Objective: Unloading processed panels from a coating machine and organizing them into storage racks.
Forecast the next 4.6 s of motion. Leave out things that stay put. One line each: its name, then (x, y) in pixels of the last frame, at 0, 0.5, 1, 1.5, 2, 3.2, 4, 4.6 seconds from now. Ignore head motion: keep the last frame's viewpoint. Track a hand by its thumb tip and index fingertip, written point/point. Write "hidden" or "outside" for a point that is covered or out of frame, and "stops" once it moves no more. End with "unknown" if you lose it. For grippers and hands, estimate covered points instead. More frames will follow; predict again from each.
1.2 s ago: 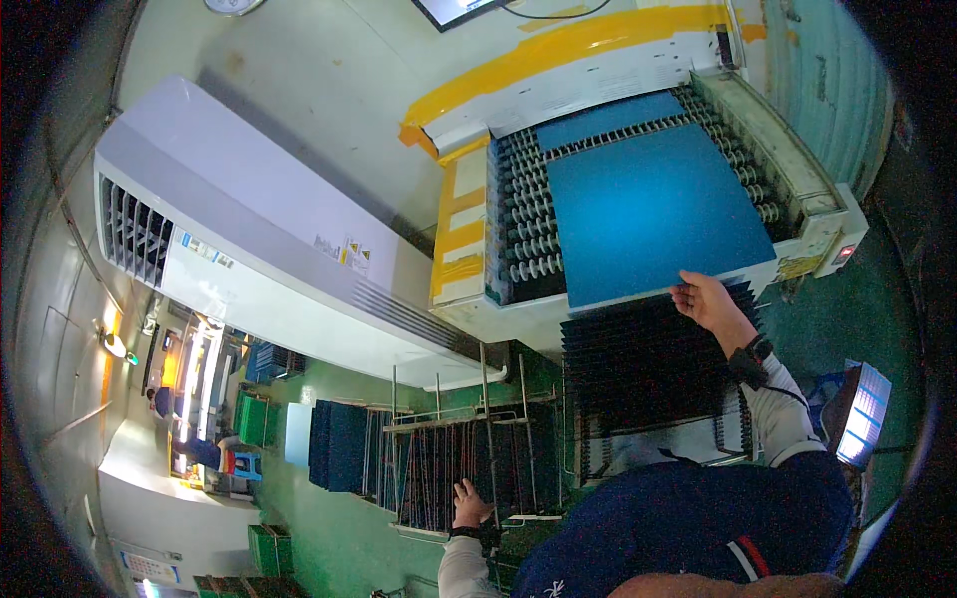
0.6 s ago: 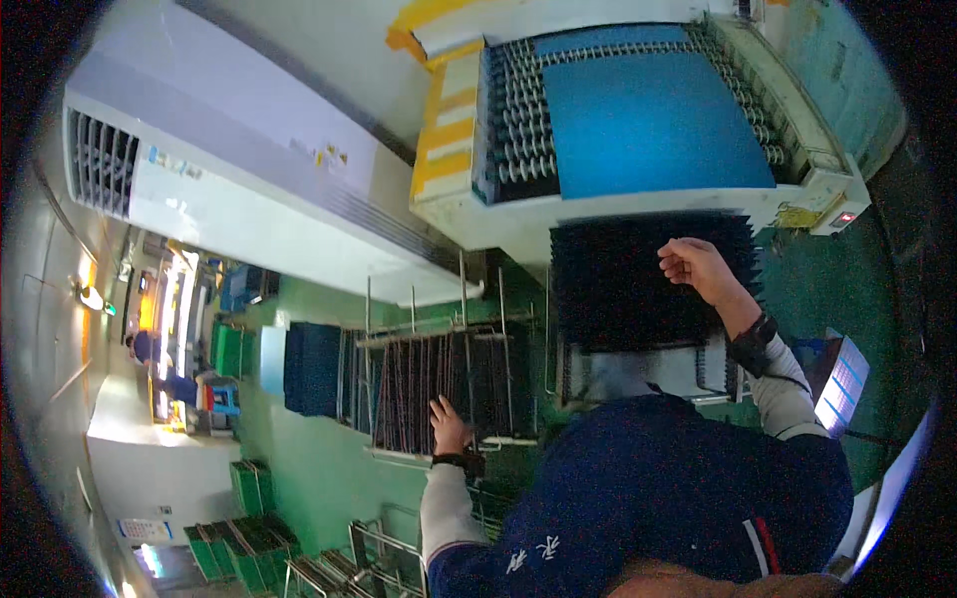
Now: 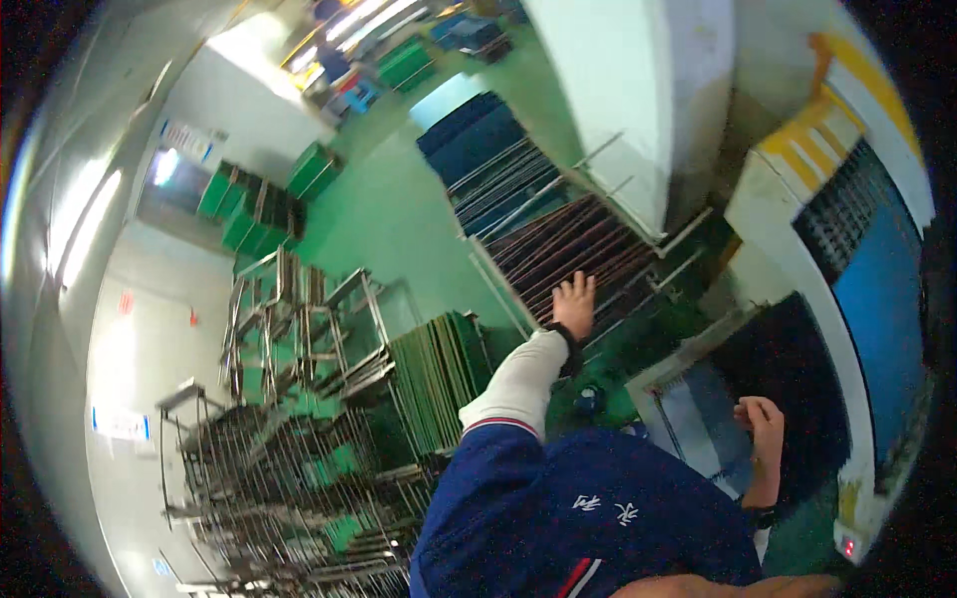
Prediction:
left hand: (584, 307)/(589, 277) (590, 319)/(592, 283) (437, 361)/(435, 361) (447, 403)/(454, 408) (421, 300)/(422, 302) (362, 264)/(365, 266) (331, 232)/(333, 231) (297, 242)/(300, 242)
right hand: (753, 400)/(744, 402) (637, 331)/(634, 334) (510, 248)/(512, 232) (536, 240)/(543, 231) (454, 210)/(461, 206) (259, 197)/(260, 204) (250, 170)/(251, 178) (210, 155)/(207, 164)

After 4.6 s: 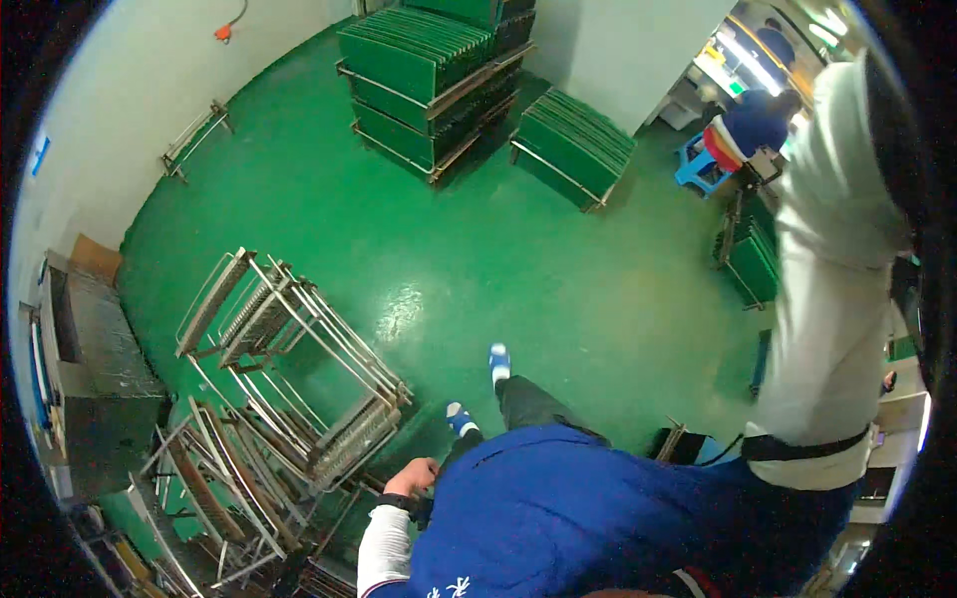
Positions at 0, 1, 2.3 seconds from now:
left hand: (434, 479)/(438, 474) (337, 273)/(340, 273) (273, 111)/(284, 111)

